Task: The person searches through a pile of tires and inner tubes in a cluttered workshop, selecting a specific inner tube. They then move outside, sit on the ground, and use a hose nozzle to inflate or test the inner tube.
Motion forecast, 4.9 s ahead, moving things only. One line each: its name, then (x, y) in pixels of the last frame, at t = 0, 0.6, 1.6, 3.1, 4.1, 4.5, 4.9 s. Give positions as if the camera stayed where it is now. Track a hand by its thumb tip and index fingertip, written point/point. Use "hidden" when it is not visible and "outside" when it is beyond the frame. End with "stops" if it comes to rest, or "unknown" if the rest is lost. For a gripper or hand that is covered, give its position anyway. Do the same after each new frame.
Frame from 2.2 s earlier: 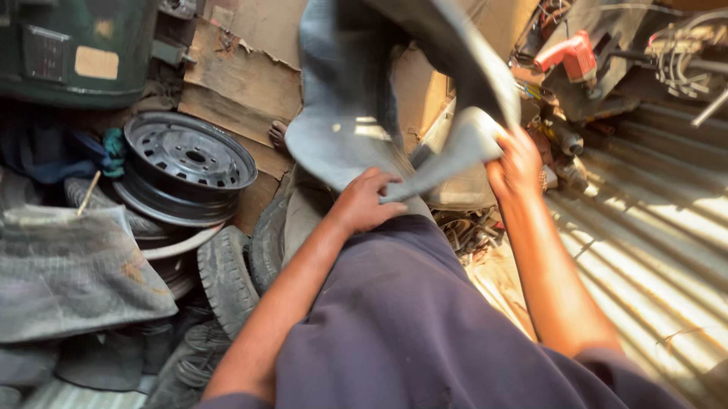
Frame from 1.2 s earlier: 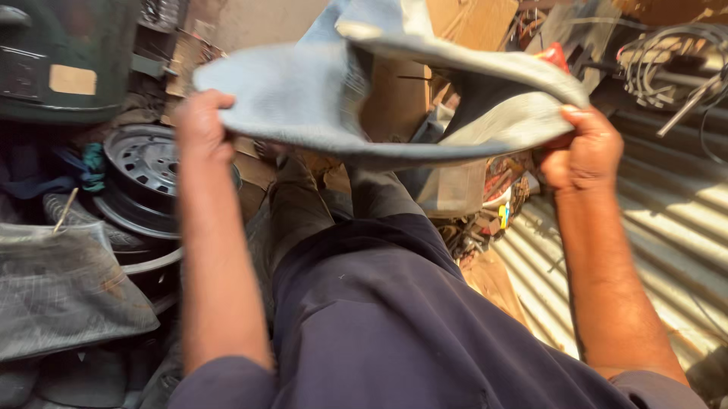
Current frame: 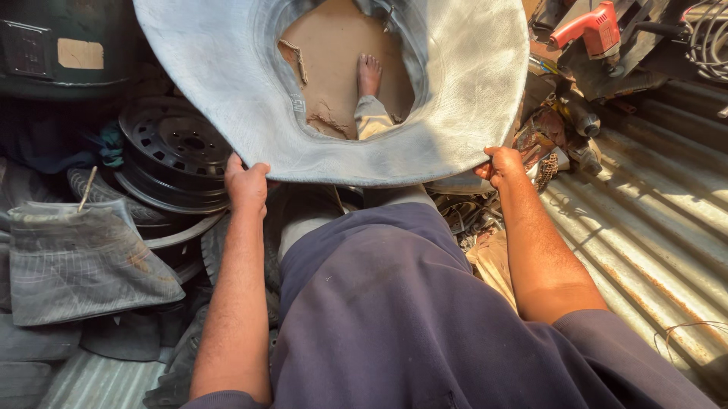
blue-gray rubber inner tube: (336, 91) (335, 96) (350, 106) (296, 100) (280, 110) (285, 68) outside
left hand: (266, 165)/(257, 148) (262, 175)/(256, 165) (262, 179)/(253, 172) (260, 198)/(259, 199) (252, 228)/(260, 228) (251, 149)/(260, 152) (280, 134)/(266, 126)
right hand: (488, 148)/(486, 150) (473, 160)/(474, 163) (472, 139)/(471, 139) (366, 130)/(366, 114) (307, 194)/(283, 171) (361, 168)/(357, 147) (414, 126)/(417, 107)

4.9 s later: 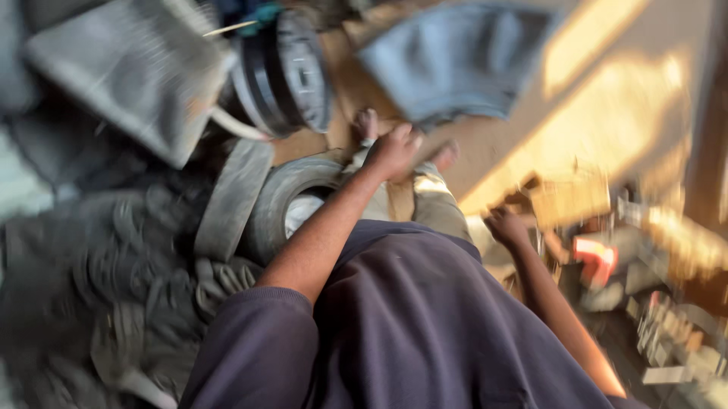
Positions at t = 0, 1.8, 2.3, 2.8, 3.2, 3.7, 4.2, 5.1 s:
right hand: (482, 215)/(490, 207) (349, 124)/(359, 116) (376, 158)/(386, 151) (374, 150)/(381, 142) (316, 100)/(322, 87) (135, 70)/(78, 8) stops

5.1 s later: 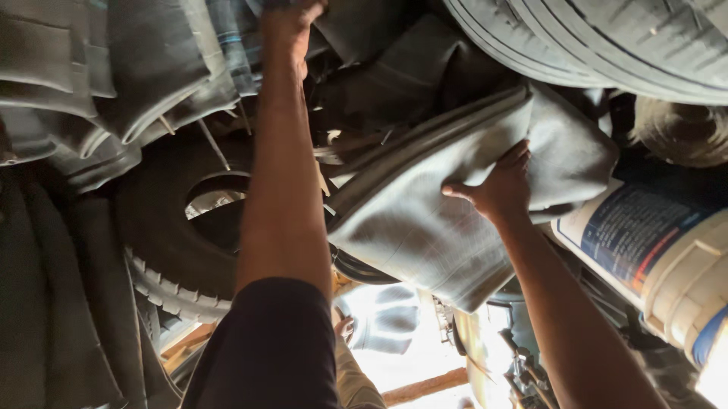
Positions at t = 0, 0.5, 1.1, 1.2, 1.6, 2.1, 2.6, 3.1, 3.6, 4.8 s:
gray ribbed rubber inner tube: hidden (367, 60) (473, 288) (455, 266) (479, 309) (468, 285) (455, 284) (454, 276) (427, 247) outside
left hand: (321, 4)/(291, 11) (351, 43)/(327, 23) (528, 390)/(514, 378) (532, 357)/(520, 346) (486, 344)/(498, 328) (448, 315)/(454, 293) (454, 300)/(460, 283) (414, 297)/(400, 279) (384, 268)/(359, 229) (357, 349)/(348, 337)
right hand: (442, 192)/(529, 141) (443, 188)/(529, 134) (492, 254)/(501, 237) (491, 297)/(480, 276) (466, 362)/(455, 332) (447, 384)/(436, 348) (430, 371)/(421, 346) (468, 335)/(474, 320) (477, 298)/(490, 272) outside

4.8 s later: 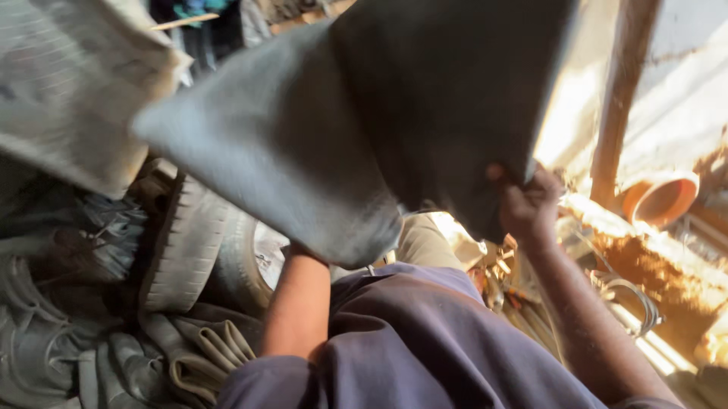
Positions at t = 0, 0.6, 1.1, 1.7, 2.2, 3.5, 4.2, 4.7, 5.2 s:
gray ribbed rubber inner tube: (370, 125) (478, 89) (473, 97) (392, 124) (389, 125) (464, 188) (474, 189) (467, 188) (466, 189)
left hand: (320, 153)/(322, 156) (311, 146)/(308, 148) (498, 133)/(487, 63) (275, 186)/(262, 176) (311, 211)/(297, 194) (397, 272)/(412, 256) (401, 278)/(415, 262) (389, 275)/(403, 245) (370, 268)/(380, 256)
right hand: (491, 174)/(491, 170) (503, 139)/(500, 156) (417, 184)/(418, 170) (368, 220)/(367, 212) (384, 223)/(382, 223) (470, 306)/(463, 309) (475, 303)/(464, 305) (474, 301)/(463, 303) (480, 284)/(469, 288)

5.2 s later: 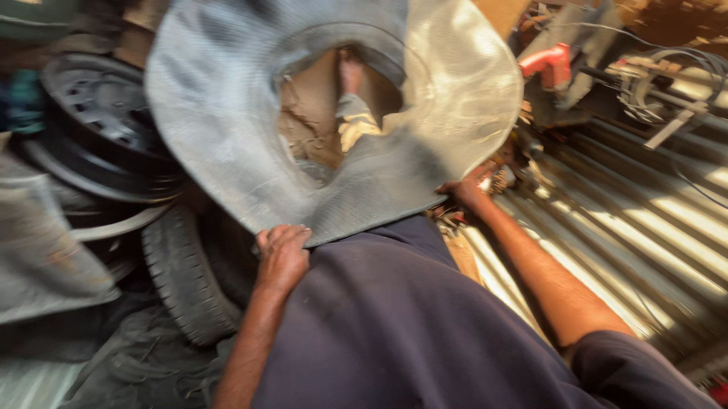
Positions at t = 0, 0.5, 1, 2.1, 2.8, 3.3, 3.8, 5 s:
gray ribbed rubber inner tube: (336, 119) (245, 111) (236, 114) (142, 111) (152, 107) (190, 47) (265, 31) (283, 32)
left hand: (300, 250)/(307, 231) (228, 262)/(222, 272) (178, 218)/(187, 225) outside outside (216, 59)/(197, 12) (227, 145)/(212, 135) (216, 53)/(203, 61)
right hand: (441, 184)/(435, 193) (248, 149)/(263, 141) (310, 221)/(306, 183) (197, 179)/(179, 157) (167, 185)/(163, 169) (299, 130)/(301, 125) (363, 128)/(363, 128) (356, 21)/(362, 25)

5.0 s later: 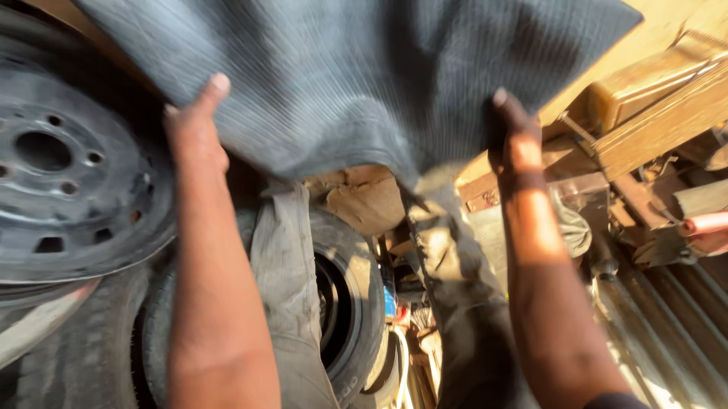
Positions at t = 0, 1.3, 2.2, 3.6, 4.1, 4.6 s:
gray ribbed rubber inner tube: (364, 80) (297, 61) (318, 57) outside outside outside
left hand: (226, 82)/(199, 73) (364, 113)/(375, 110) (229, 71)/(235, 75) outside outside outside
right hand: (496, 97)/(491, 89) (303, 151)/(320, 113) outside unknown

